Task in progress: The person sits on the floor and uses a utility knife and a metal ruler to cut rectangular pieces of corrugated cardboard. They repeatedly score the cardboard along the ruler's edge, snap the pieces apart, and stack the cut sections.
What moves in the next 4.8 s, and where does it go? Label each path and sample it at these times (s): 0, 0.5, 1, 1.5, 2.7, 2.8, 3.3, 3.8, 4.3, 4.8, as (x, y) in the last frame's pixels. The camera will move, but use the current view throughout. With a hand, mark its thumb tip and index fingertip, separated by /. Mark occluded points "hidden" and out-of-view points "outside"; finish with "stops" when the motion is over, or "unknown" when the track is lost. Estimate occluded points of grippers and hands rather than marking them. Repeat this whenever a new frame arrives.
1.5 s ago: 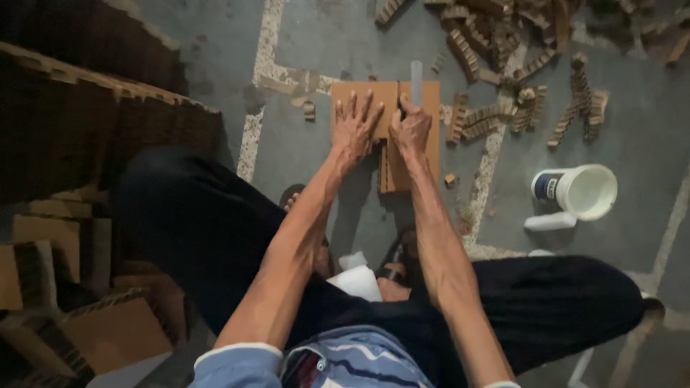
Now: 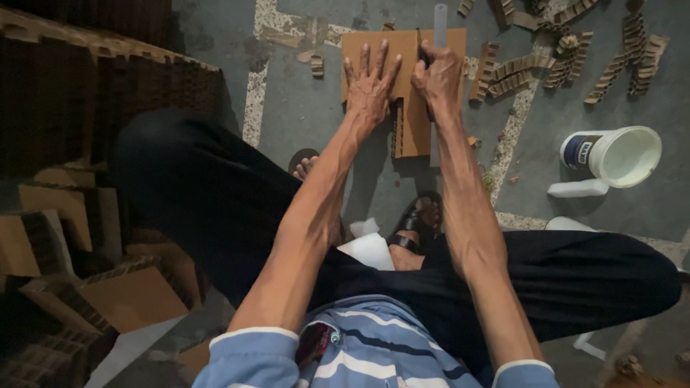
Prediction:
utility knife: (425, 69) (425, 64) (427, 66) (433, 59) (431, 62) (431, 61) (432, 68) (437, 63) stops
left hand: (386, 100)/(400, 56) (385, 101)/(400, 54) (384, 100)/(399, 55) (392, 100)/(411, 55) (392, 99)/(409, 54) (392, 99)/(409, 55) (404, 104)/(415, 56) (395, 103)/(415, 56) (395, 99)/(413, 52) (400, 97)/(414, 51)

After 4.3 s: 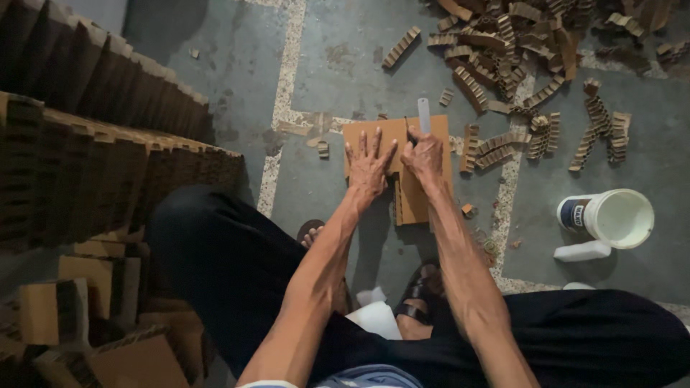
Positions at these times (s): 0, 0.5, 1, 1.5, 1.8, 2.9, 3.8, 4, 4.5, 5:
utility knife: (414, 148) (414, 148) (416, 161) (421, 187) (425, 207) (421, 252) (431, 213) (419, 160) (417, 154) (423, 198)
right hand: (409, 143)/(412, 130) (410, 143)/(412, 130) (413, 157)/(413, 145) (417, 183)/(418, 169) (420, 202)/(420, 187) (416, 245)/(420, 227) (424, 214)/(430, 199) (415, 152)/(421, 136) (414, 147)/(415, 138) (415, 194)/(419, 185)

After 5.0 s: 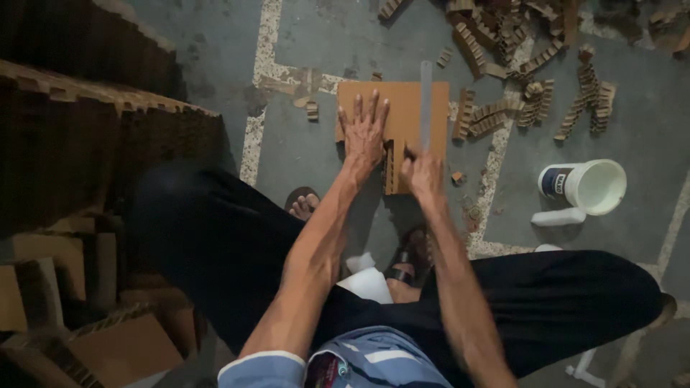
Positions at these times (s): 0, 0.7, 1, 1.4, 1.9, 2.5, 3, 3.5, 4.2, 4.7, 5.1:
metal ruler: (425, 133) (424, 138) (424, 135) (424, 132) (424, 134) (428, 134) (431, 136) (454, 120) (437, 111) stops
utility knife: (415, 165) (422, 191) (403, 123) (401, 115) (403, 117) (416, 191) (444, 201) (444, 196) (427, 147) (412, 112) (411, 110)
left hand: (382, 147)/(386, 101) (383, 142)/(383, 99) (383, 142)/(379, 98) (383, 142)/(380, 98) (381, 144)/(380, 98) (382, 142)/(381, 97) (384, 145)/(395, 82) (398, 154)/(346, 114) (376, 184)/(385, 132) (383, 193)/(387, 135) (382, 184)/(389, 131)
right hand: (408, 160)/(411, 151) (414, 188)/(417, 177) (400, 115)/(404, 100) (398, 109)/(403, 94) (397, 114)/(402, 109) (409, 188)/(411, 178) (431, 192)/(442, 194) (431, 183)/(436, 189) (422, 147)/(431, 137) (410, 102)/(417, 90) (409, 97)/(414, 90)

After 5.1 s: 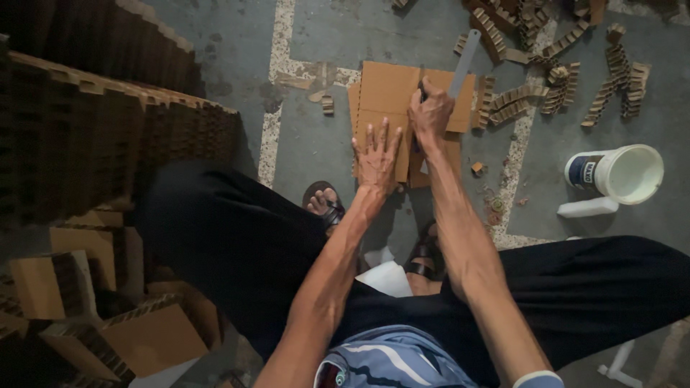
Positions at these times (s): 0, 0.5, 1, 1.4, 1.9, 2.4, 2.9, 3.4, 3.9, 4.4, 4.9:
metal ruler: (448, 102) (450, 99) (450, 95) (449, 97) (454, 94) (454, 96) (451, 97) (427, 112) stops
utility knife: (422, 101) (423, 96) (425, 91) (425, 87) (424, 131) (423, 147) (446, 146) (432, 159) stops
left hand: (394, 179)/(400, 124) (397, 180)/(400, 123) (400, 188)/(400, 125) (390, 167)/(399, 129) (389, 155)/(399, 128) (389, 164)/(398, 128) (408, 163)/(394, 123) (411, 140)/(409, 83) stops
right hand: (418, 88)/(424, 81) (421, 87)/(428, 71) (421, 81)/(426, 73) (417, 82)/(419, 76) (416, 126)/(416, 115) (418, 144)/(419, 131) (437, 139)/(450, 136) (425, 152)/(434, 146) (420, 152)/(427, 148) stops

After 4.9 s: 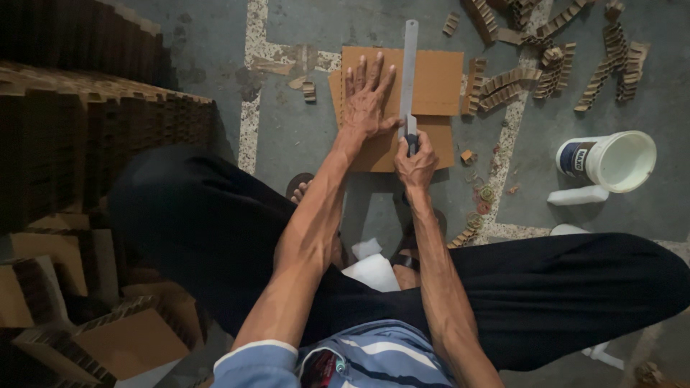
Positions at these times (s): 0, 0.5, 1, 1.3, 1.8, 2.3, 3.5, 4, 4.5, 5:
metal ruler: (406, 97) (406, 99) (404, 100) (401, 99) (403, 104) (403, 102) (403, 103) (411, 104) (435, 89) (432, 78)
utility knife: (412, 145) (412, 146) (410, 145) (422, 139) (418, 92) (416, 87) (415, 145) (422, 158) (429, 125) (414, 86)
left hand: (399, 127)/(392, 65) (399, 126)/(405, 70) (400, 128)/(403, 70) (392, 127)/(400, 67) (398, 108)/(405, 69) (396, 116)/(407, 69) (392, 128)/(409, 68) (400, 131)/(401, 66) (378, 150)/(392, 101) (384, 179)/(393, 107)
right hand: (403, 139)/(411, 135) (402, 140)/(410, 136) (403, 140)/(410, 136) (414, 135)/(426, 123) (415, 83)/(421, 68) (414, 76)/(415, 72) (411, 140)/(416, 126) (410, 151)/(425, 146) (426, 124)/(437, 106) (411, 79)/(417, 61)

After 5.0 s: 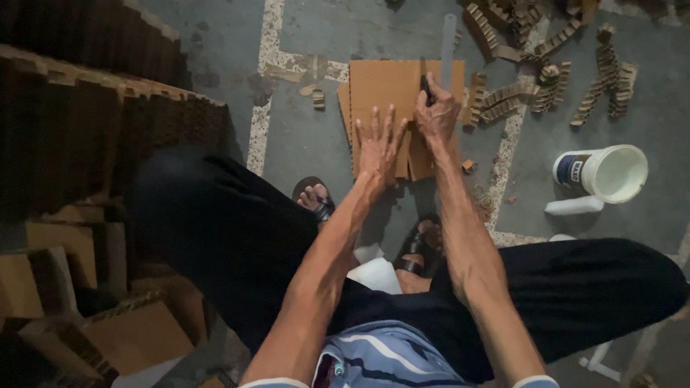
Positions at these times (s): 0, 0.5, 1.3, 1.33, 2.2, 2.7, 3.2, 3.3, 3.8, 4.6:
utility knife: (427, 98) (425, 93) (424, 88) (424, 88) (429, 128) (441, 137) (431, 118) (432, 106) (429, 95) (430, 96)
left hand: (393, 187)/(405, 118) (395, 186)/(405, 118) (397, 191)/(394, 118) (397, 191)/(395, 118) (391, 151)/(397, 115) (392, 144)/(399, 114) (398, 172)/(401, 112) (396, 178)/(399, 117) (399, 186)/(400, 118) (401, 191)/(400, 116)
right hand: (424, 91)/(431, 74) (423, 88)/(427, 77) (423, 87)/(430, 84) (424, 88)/(431, 86) (424, 127)/(430, 117) (437, 139)/(440, 126) (430, 113)/(437, 97) (429, 101)/(437, 83) (428, 92)/(430, 75) (428, 90)/(432, 72)

